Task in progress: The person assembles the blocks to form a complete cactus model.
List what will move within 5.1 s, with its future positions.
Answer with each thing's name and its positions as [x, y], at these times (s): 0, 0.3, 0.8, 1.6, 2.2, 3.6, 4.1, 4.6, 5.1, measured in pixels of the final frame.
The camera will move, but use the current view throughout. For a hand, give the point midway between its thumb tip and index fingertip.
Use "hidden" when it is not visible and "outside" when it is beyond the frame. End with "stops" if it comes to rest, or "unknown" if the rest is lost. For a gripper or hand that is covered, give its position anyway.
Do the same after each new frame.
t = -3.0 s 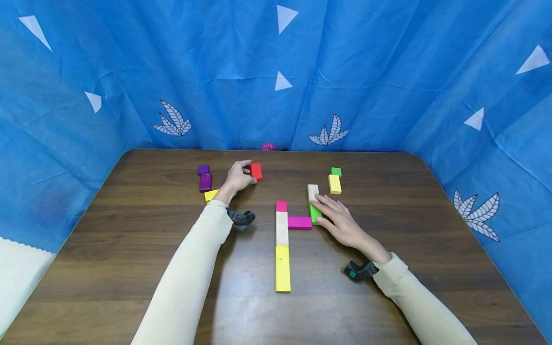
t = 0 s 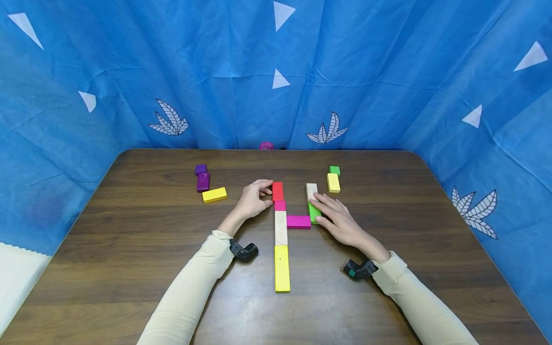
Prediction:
left hand: [271, 192] [272, 192] [273, 192] [275, 195] [282, 245] [282, 248] unknown

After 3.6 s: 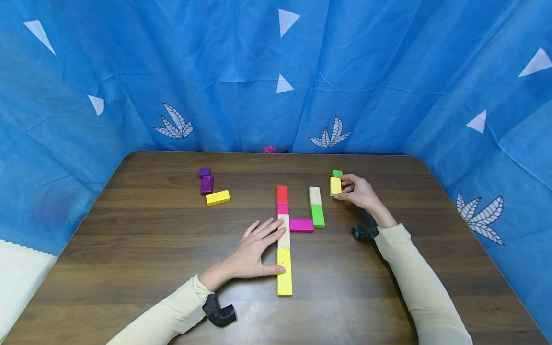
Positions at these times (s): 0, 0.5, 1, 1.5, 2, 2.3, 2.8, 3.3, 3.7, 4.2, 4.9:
pale yellow block: [336, 186] [335, 186] [335, 186] [334, 183] [326, 170] [312, 165] [291, 168] [286, 173] [286, 175] stops
right hand: [340, 187] [340, 187] [340, 187] [340, 183] [331, 170] [317, 165] [296, 168] [290, 172] stops

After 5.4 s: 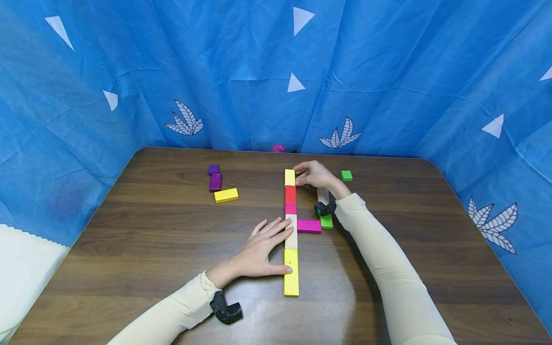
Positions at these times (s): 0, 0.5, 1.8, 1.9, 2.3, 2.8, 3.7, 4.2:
small green square block: [347, 175] [347, 175] [347, 175] [347, 175] [346, 176] [346, 175] [328, 159] [309, 157]
right hand: [295, 175] [307, 170] [354, 170] [353, 171] [352, 173] [351, 173] [332, 157] [313, 154]

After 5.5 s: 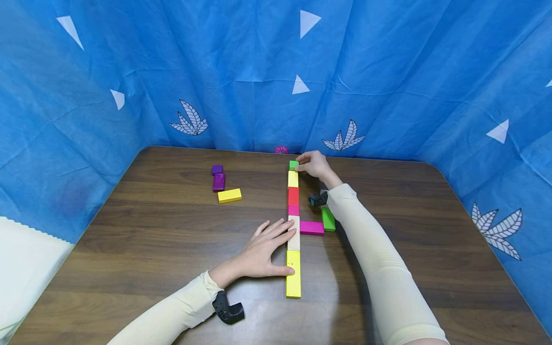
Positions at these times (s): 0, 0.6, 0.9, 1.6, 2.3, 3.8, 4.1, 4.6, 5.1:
right hand: [296, 163] [296, 166] [296, 166] [311, 161] [331, 190] unknown

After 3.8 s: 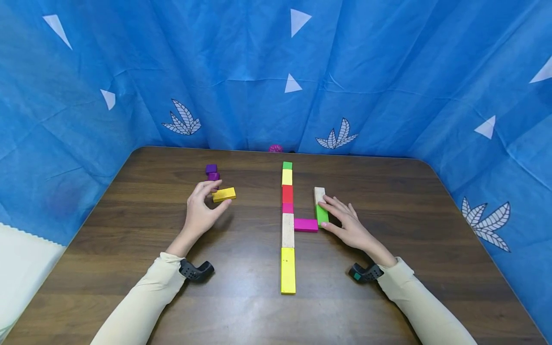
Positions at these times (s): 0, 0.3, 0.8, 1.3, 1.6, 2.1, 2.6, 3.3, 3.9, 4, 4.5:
golden yellow block: [224, 195] [224, 195] [224, 194] [224, 193] [225, 194] [236, 192] [263, 193] [271, 196] stops
left hand: [225, 193] [214, 192] [216, 196] [215, 196] [215, 197] [228, 194] [254, 194] [262, 195] stops

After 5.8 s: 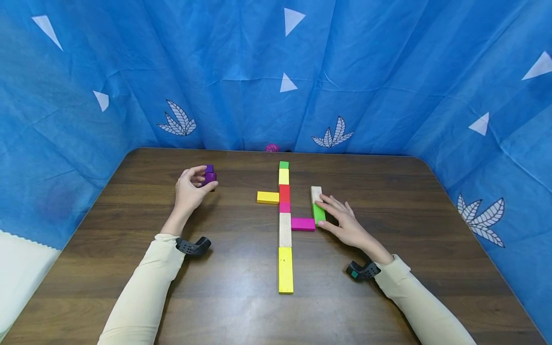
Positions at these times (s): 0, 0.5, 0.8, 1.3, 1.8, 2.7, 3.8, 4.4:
purple rectangular block: [210, 178] [210, 178] [211, 179] [211, 181] [212, 183] [245, 178] [256, 183] [259, 183]
left hand: [209, 175] [203, 177] [206, 180] [206, 182] [206, 183] [239, 178] [251, 184] [252, 184]

